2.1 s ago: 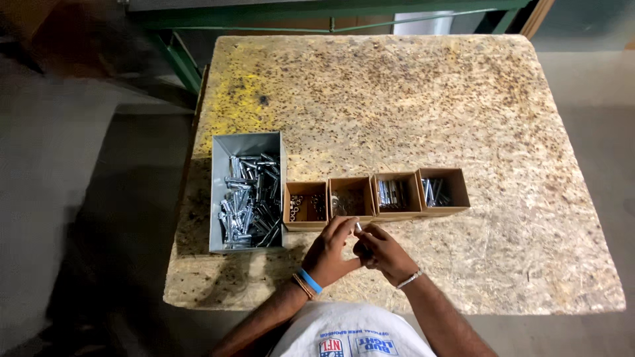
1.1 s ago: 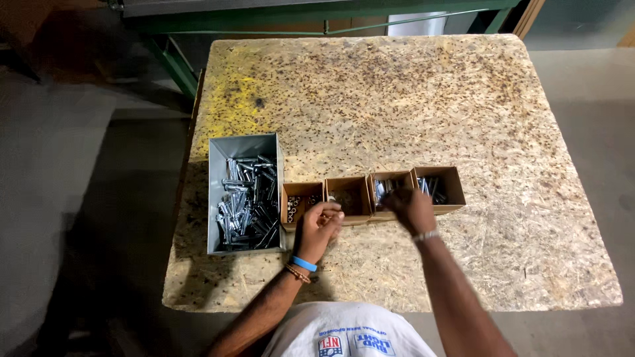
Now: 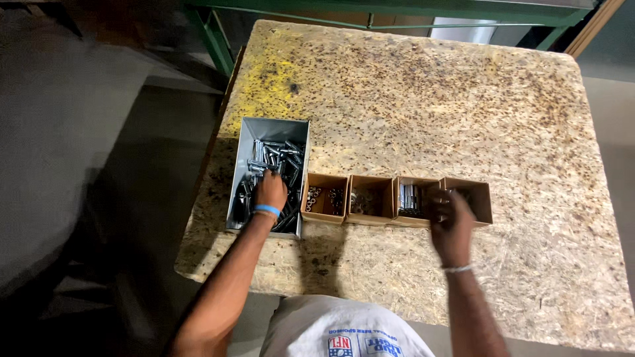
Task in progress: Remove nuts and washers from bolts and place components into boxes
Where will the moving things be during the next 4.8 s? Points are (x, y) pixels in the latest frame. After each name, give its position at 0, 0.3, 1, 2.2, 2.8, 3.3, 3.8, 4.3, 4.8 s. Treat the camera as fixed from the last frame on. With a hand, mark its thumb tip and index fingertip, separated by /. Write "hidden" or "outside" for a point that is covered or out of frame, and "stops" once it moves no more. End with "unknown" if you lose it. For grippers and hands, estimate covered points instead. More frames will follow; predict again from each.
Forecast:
silver anchor bolt: hidden hidden (357, 244) (354, 241) (348, 215) (345, 208) (379, 212) (378, 231) (389, 240)
left hand: (284, 184)/(279, 182) (281, 180)/(281, 184) (343, 240)/(352, 229) (351, 217)/(343, 236) (343, 201)/(335, 210) (339, 197)/(334, 208) (337, 201)/(330, 197) (385, 248)/(376, 220) (372, 230)/(368, 222)
right hand: (429, 214)/(435, 190) (383, 227)/(382, 214) (355, 235)/(351, 250) (351, 246)/(352, 245) (342, 219)/(340, 217) (342, 215)/(338, 207) (375, 219)/(374, 219) (381, 240)/(375, 239) (362, 247)/(370, 239)

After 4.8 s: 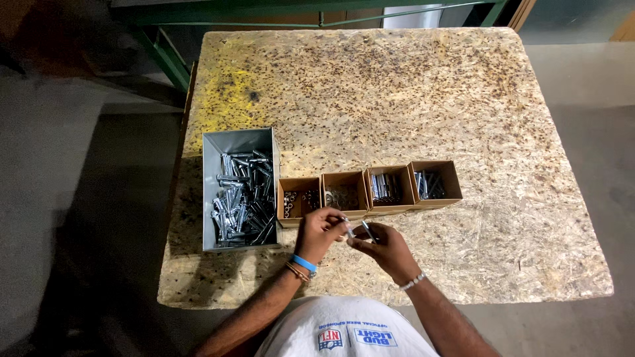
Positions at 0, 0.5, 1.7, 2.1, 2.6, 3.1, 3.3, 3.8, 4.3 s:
silver anchor bolt: hidden hidden hidden (308, 233) (327, 231) (329, 221) (330, 226) (326, 219) (327, 217)
left hand: (350, 225)/(345, 218) (328, 213)/(328, 216) (262, 206)/(260, 199) (302, 224)/(298, 215) (324, 220)/(316, 234) (320, 217)/(323, 219) (321, 218)/(318, 228) (321, 201)/(304, 229) (321, 203)/(309, 225)
right hand: (343, 243)/(350, 233) (382, 189)/(384, 185) (384, 211)/(382, 191) (317, 230)/(310, 217) (325, 226)/(322, 238) (332, 222)/(328, 232) (330, 228)/(329, 237) (324, 222)/(322, 228) (326, 221)/(324, 226)

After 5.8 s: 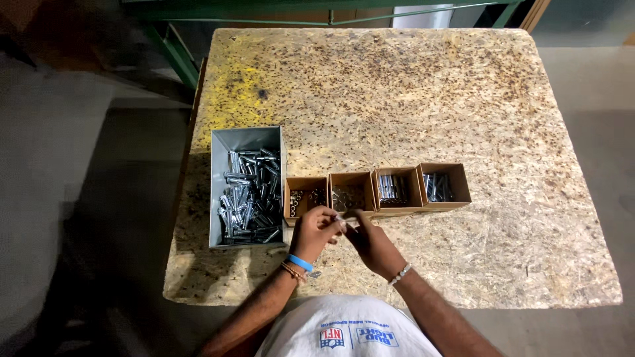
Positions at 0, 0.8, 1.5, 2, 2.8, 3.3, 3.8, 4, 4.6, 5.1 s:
silver anchor bolt: (342, 223) (408, 188) (441, 173) hidden hidden hidden hidden hidden hidden hidden
silver anchor bolt: hidden hidden hidden hidden (299, 223) (333, 240) (334, 234) (332, 231) (333, 217) (363, 201)
left hand: (344, 221)/(339, 217) (337, 206)/(338, 207) (279, 205)/(280, 204) (271, 203)/(269, 195) (302, 225)/(301, 217) (320, 237)/(320, 239) (329, 222)/(320, 236) (326, 217)/(319, 233) (329, 201)/(321, 222) (310, 191)/(303, 193)
right hand: (342, 229)/(341, 215) (401, 198)/(404, 192) (438, 183)/(438, 180) (421, 186)/(421, 173) (331, 240)/(321, 225) (334, 247)/(332, 250) (328, 246)/(331, 233) (332, 236)/(328, 239) (336, 221)/(325, 219) (359, 211)/(358, 201)

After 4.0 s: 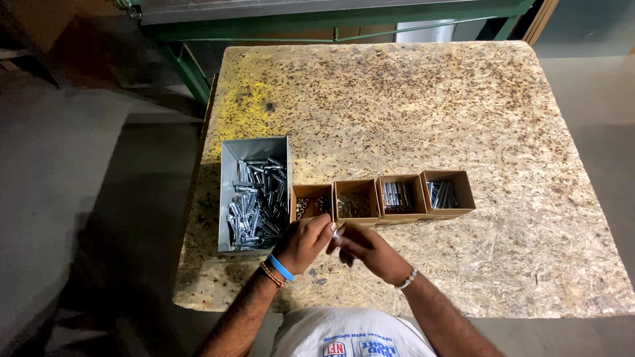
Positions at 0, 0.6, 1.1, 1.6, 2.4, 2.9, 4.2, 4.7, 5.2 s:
silver anchor bolt: (336, 235) (337, 222) (368, 209) (356, 226) (384, 230) hidden hidden hidden hidden
silver metal sleeve: hidden hidden hidden hidden (370, 237) (390, 187) hidden hidden hidden
silver anchor bolt: hidden hidden hidden hidden hidden hidden (264, 211) (348, 232) (359, 229)
left hand: (330, 221)/(323, 238) (333, 206)/(325, 227) (315, 198)/(309, 200) (361, 227)/(357, 227) (376, 221)/(369, 218) (323, 216)/(324, 220) (267, 213)/(265, 207) (344, 227)/(344, 225) (357, 211)/(346, 233)
right hand: (336, 240)/(332, 244) (341, 226)/(329, 224) (364, 218)/(363, 208) (360, 241)/(357, 218) (365, 245)/(368, 238) (390, 192)/(392, 190) (367, 238)/(362, 223) (352, 238)/(341, 239) (362, 233)/(354, 237)

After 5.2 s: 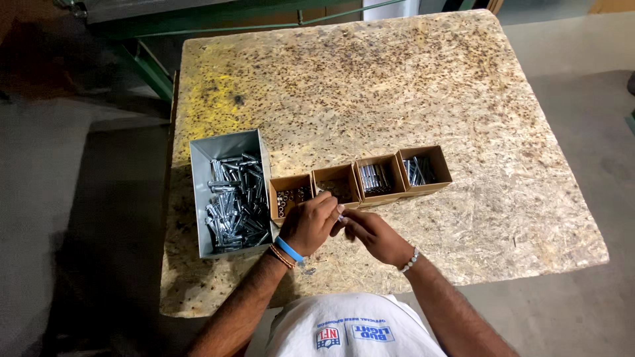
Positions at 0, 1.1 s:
silver anchor bolt: (342, 218) (336, 206)
left hand: (338, 201)/(330, 224) (330, 185)/(320, 206)
right hand: (346, 222)/(339, 227) (338, 214)/(336, 208)

